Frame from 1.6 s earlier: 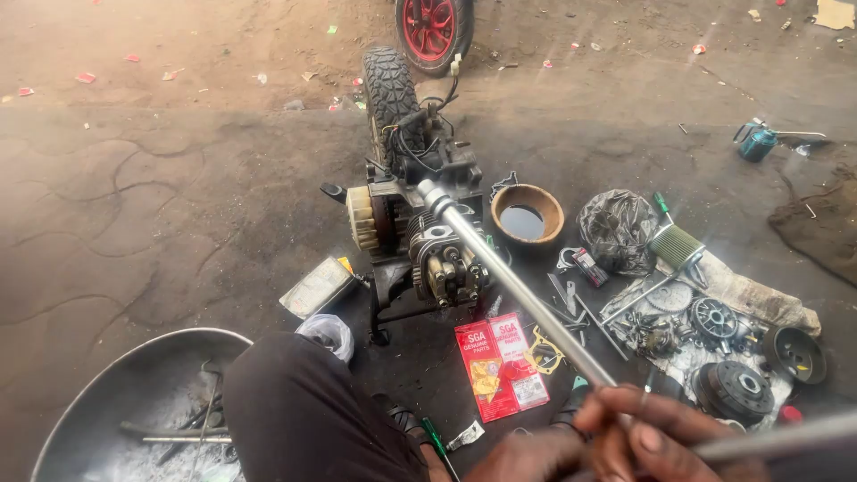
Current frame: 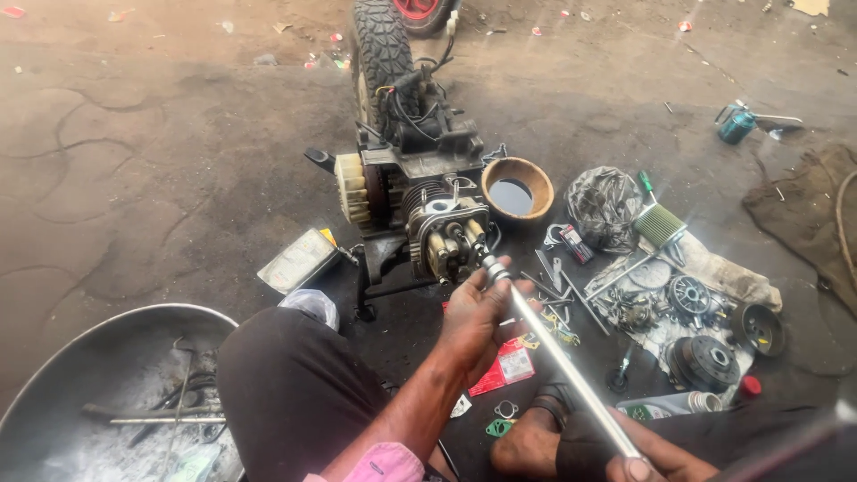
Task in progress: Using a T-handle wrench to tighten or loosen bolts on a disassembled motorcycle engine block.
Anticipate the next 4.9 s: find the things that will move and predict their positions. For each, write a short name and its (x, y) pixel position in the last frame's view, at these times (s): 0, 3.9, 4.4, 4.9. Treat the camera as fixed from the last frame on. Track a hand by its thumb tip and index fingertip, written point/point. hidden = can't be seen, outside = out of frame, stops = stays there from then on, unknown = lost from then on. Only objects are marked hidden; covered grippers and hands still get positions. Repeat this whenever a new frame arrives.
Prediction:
steel T-handle socket wrench: (578, 382) (564, 368) (583, 362) (571, 354)
left hand: (502, 279)/(506, 263) (572, 349)/(575, 345) (533, 363)/(559, 364) unknown

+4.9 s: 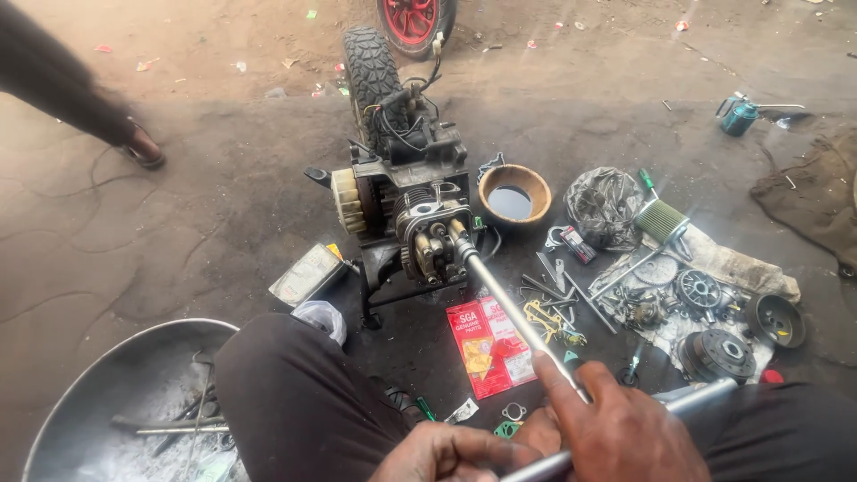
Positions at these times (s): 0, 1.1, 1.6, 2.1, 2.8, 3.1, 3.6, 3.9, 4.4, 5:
steel T-handle socket wrench: (538, 348) (507, 381) (495, 390) (500, 390) (508, 375) (497, 377) (510, 381) (506, 373) (512, 381) (524, 384)
right hand: (566, 437)/(541, 359) (556, 467)/(545, 441) (529, 468)/(524, 419) unknown

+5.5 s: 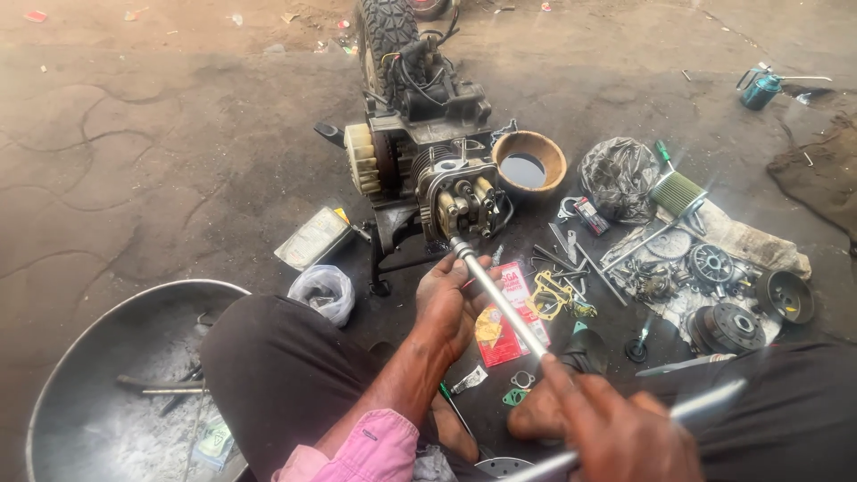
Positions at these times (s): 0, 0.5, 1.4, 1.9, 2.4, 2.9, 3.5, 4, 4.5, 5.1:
steel T-handle socket wrench: (533, 343) (531, 339) (532, 334) (516, 345) (529, 346) (522, 342) (518, 351) (529, 352) (530, 345) (521, 339)
left hand: (461, 259)/(469, 250) (461, 259)/(473, 251) (457, 260)/(472, 247) (447, 253)/(465, 254) (460, 267)/(469, 254) (449, 278)/(461, 273) (373, 459)/outside (473, 313)/(450, 293) (495, 291)/(472, 265) (405, 382)/(430, 456)
right hand: (577, 417)/(554, 360) (564, 425)/(560, 355) (590, 426)/(551, 356) (528, 419)/(535, 356) (582, 438)/(553, 378) (550, 436)/(530, 364) (523, 446)/(533, 361) (570, 440)/(554, 385) (569, 418)/(543, 363) (533, 431)/(528, 381)

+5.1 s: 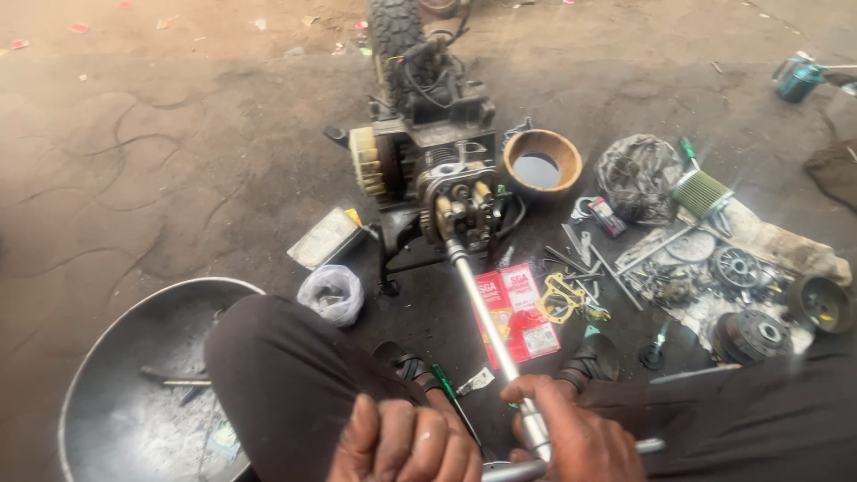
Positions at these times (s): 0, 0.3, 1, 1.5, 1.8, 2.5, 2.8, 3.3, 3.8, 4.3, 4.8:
steel T-handle socket wrench: (499, 348) (487, 338) (550, 342) (535, 337) (541, 340) (534, 347) (542, 336) (539, 354) (528, 335) (541, 339) (533, 344)
left hand: (364, 391)/(385, 468) (438, 332)/(438, 399) (505, 271)/(489, 253) (493, 266)/(480, 248) (495, 264)/(486, 246) (489, 258)/(486, 245) (491, 258)/(491, 243) (487, 259)/(485, 246) stops
right hand: (515, 441)/(513, 390) (497, 444)/(511, 395) (593, 436)/(560, 377) (563, 428)/(564, 376) (615, 409)/(563, 382) (563, 429)/(565, 367) (573, 416)/(574, 353) (578, 449)/(571, 418) (552, 427)/(559, 369) (577, 430)/(570, 381) (557, 438)/(575, 374)

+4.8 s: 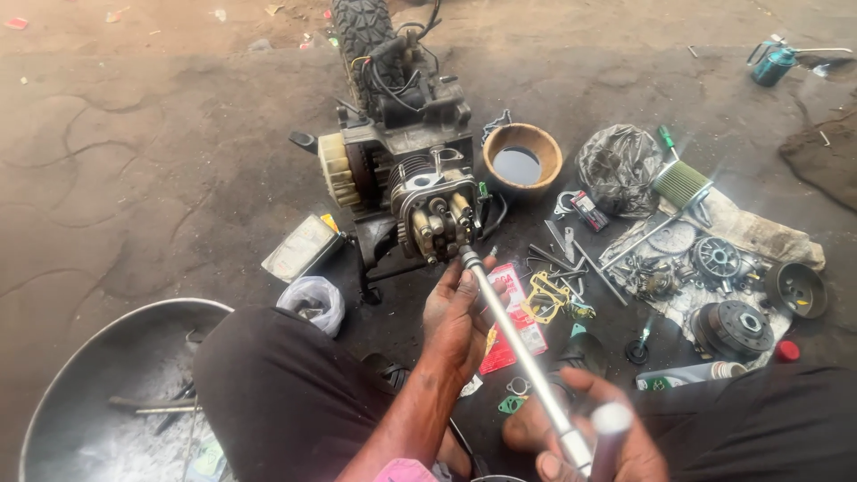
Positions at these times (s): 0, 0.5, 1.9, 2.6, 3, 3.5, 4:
steel T-handle socket wrench: (526, 361) (530, 367) (512, 366) (535, 377) (534, 397) (525, 361) (497, 355)
left hand: (472, 273)/(473, 257) (472, 277)/(473, 262) outside (387, 388)/outside (478, 293)/(560, 348) (460, 273)/(461, 256) (440, 262)/(449, 244)
right hand: (555, 458)/(569, 388) (580, 445)/(550, 417) (538, 455)/(522, 401) (526, 465)/(511, 421) (525, 461)/(522, 427) (575, 461)/(549, 432) (512, 413)/(516, 412)

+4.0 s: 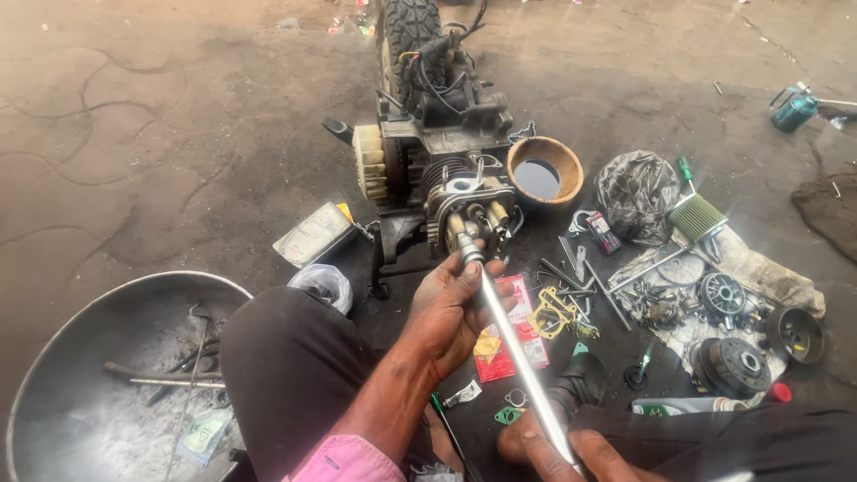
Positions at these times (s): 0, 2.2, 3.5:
steel T-handle socket wrench: (522, 364) (515, 351) (511, 346)
right hand: (535, 424)/(543, 424) (520, 416)/(517, 422) unknown

